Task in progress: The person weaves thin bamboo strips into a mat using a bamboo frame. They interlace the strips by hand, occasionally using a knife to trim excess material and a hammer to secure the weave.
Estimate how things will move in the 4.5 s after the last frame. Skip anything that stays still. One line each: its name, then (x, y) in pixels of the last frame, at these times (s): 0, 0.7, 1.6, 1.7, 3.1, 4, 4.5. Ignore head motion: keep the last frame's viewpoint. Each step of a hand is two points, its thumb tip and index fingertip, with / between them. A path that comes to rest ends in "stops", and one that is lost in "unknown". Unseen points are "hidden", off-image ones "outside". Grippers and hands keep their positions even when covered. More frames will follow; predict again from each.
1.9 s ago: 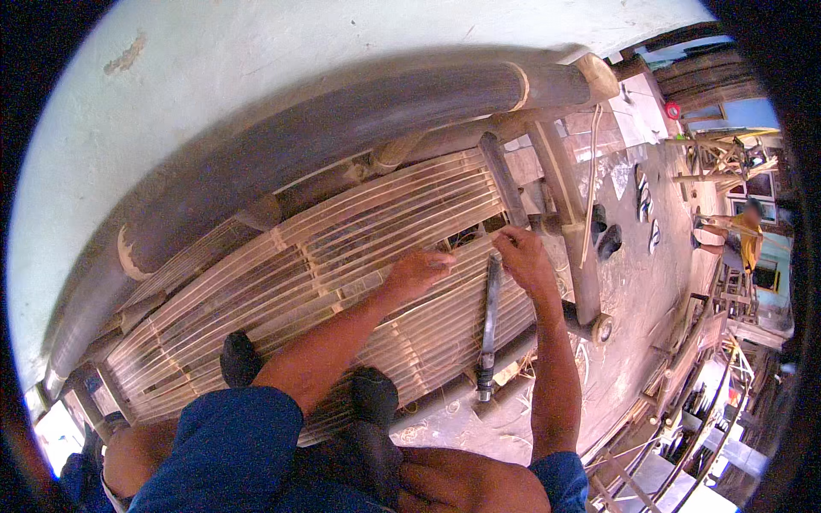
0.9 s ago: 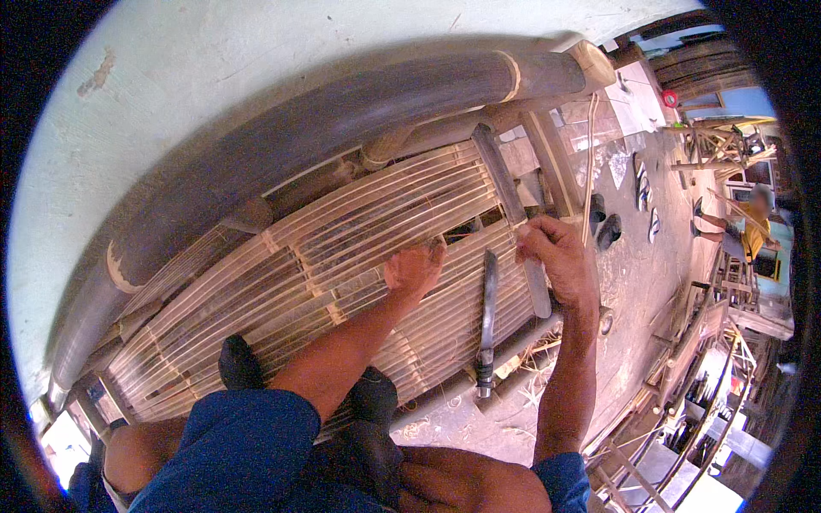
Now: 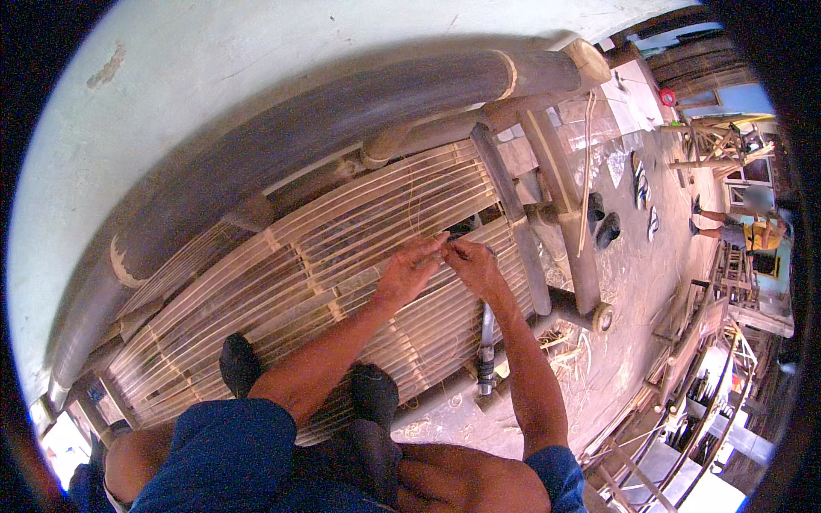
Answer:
thin bamboo binding strip: (443, 249) (444, 255) (438, 253) (437, 252) (462, 257) hidden hidden
left hand: (436, 262)/(443, 240) (441, 264)/(447, 250) (435, 262)/(428, 246) (436, 260)/(427, 245) (458, 261)/(451, 246) (400, 275)/(396, 263) (222, 370)/(222, 347)
right hand: (446, 252)/(447, 252) (455, 257)/(451, 255) (640, 326)/(674, 301) (657, 341)/(687, 317) (498, 229)/(493, 247) (518, 268)/(529, 263) (332, 313)/(349, 310)

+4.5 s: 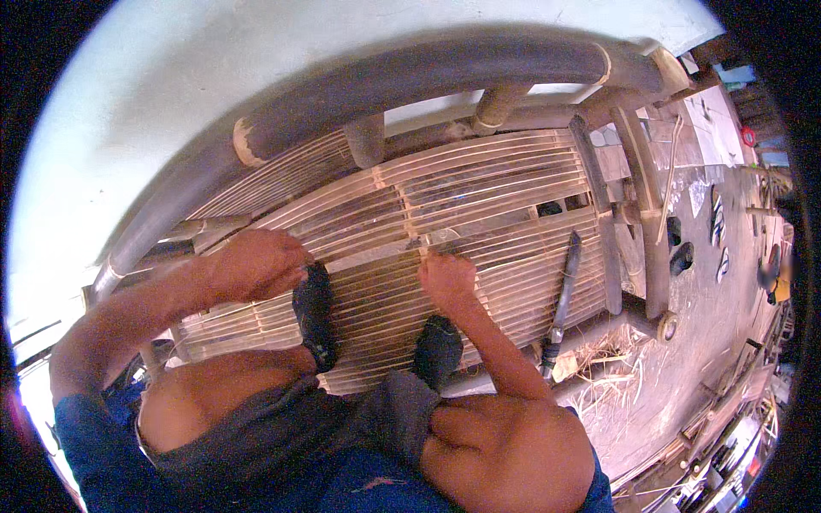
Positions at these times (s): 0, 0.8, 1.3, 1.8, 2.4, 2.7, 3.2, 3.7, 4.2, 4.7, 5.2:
thin bamboo binding strip: (366, 262) (504, 233) (559, 188) (458, 233) (435, 253) (440, 254) (441, 245) (438, 244) (438, 246) (461, 237) (449, 243)
left hand: (300, 280)/(306, 260) (445, 267)/(431, 255) (441, 254)/(434, 251) (424, 250)/(425, 248) (429, 255)/(429, 252) (436, 263)/(434, 254) (441, 237)/(441, 259) (437, 232)/(451, 261) (433, 240)/(439, 250) (436, 260)/(435, 255) (431, 256)/(432, 254)
right hand: (417, 265)/(433, 267) (580, 201)/(575, 219) (723, 84)/(726, 99) (492, 226)/(502, 215) (424, 257)/(439, 252) (431, 255)/(433, 260) (431, 246)/(430, 258) (431, 245)/(433, 261) (430, 246)/(441, 259) (489, 233)/(496, 228) (456, 248)/(459, 254)

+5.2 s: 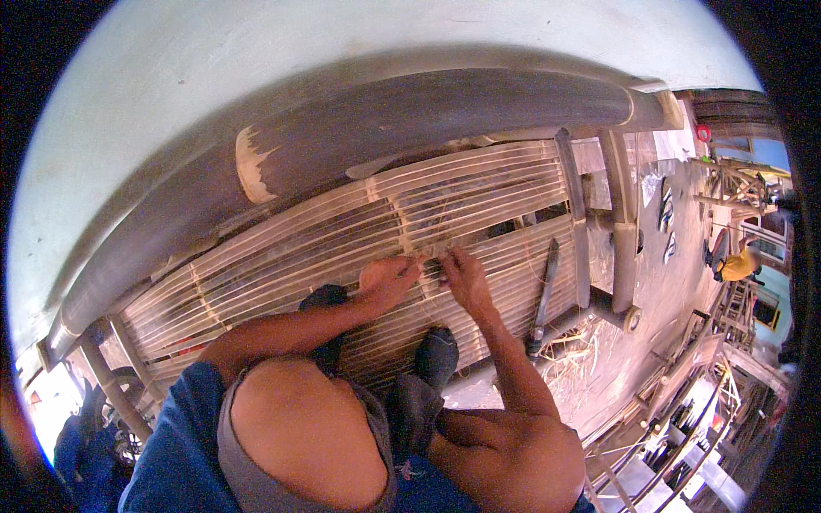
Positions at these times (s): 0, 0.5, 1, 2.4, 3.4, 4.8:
thin bamboo binding strip: (434, 251) (428, 259) (453, 253) (430, 250) (423, 277) hidden
left hand: (419, 266)/(416, 262) (416, 276)/(419, 270) (415, 289)/(416, 279) (417, 268)/(415, 264) (436, 301)/(430, 295) (271, 332)/(266, 320)
right hand: (442, 256)/(443, 261) (428, 269)/(431, 263) (564, 244)/(554, 218) (462, 234)/(451, 245) (423, 280)/(417, 288) (359, 297)/(367, 289)

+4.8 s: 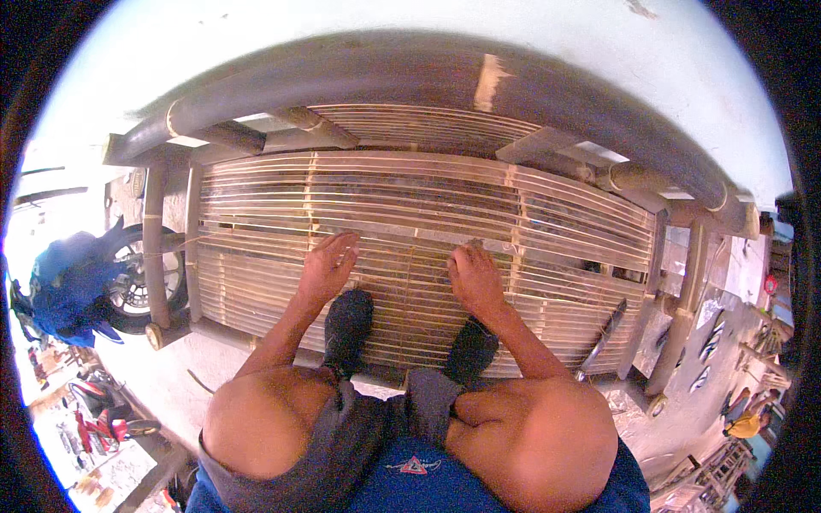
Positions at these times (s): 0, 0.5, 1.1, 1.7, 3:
thin bamboo binding strip: (408, 282) (413, 280) (439, 262) (523, 214) (416, 208)
left hand: (355, 250)/(355, 239) (395, 246)/(395, 238) (431, 266)/(421, 240) (427, 239)/(419, 243) (423, 234)/(417, 238)
right hand: (448, 264)/(457, 262) (414, 270)/(431, 268) (458, 274)/(458, 278) (696, 166)/(703, 146) (428, 252)/(438, 246)

